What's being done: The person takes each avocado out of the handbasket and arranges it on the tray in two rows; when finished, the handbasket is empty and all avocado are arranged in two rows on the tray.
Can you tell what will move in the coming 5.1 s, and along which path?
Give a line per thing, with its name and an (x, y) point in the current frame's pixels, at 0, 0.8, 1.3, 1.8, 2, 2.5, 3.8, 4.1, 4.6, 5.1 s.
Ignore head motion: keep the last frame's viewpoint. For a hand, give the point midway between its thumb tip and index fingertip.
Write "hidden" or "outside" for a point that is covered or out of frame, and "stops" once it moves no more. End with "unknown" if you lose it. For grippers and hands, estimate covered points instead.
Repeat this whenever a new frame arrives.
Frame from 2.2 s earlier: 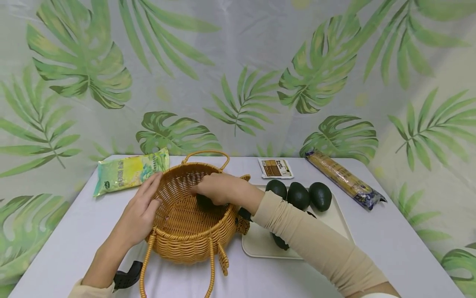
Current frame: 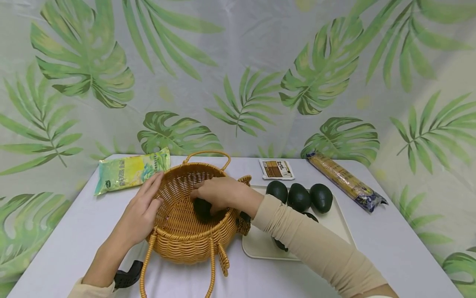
dark green avocado: (204, 209) (201, 217) (201, 218) (197, 217) (195, 216) (198, 210) (215, 200) (224, 199) (243, 196) (268, 197)
right hand: (204, 207) (205, 219) (208, 221) (199, 216) (197, 214) (199, 207) (219, 198) (228, 197) (247, 193) (273, 193)

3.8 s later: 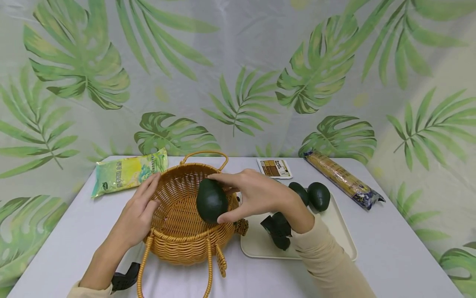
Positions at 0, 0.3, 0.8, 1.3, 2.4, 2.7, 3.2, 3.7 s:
dark green avocado: (212, 200) (221, 200) (240, 196) (265, 196) (323, 212) (335, 216) (335, 226) hidden
right hand: (216, 199) (225, 197) (244, 193) (270, 193) (326, 208) (337, 213) (337, 222) unknown

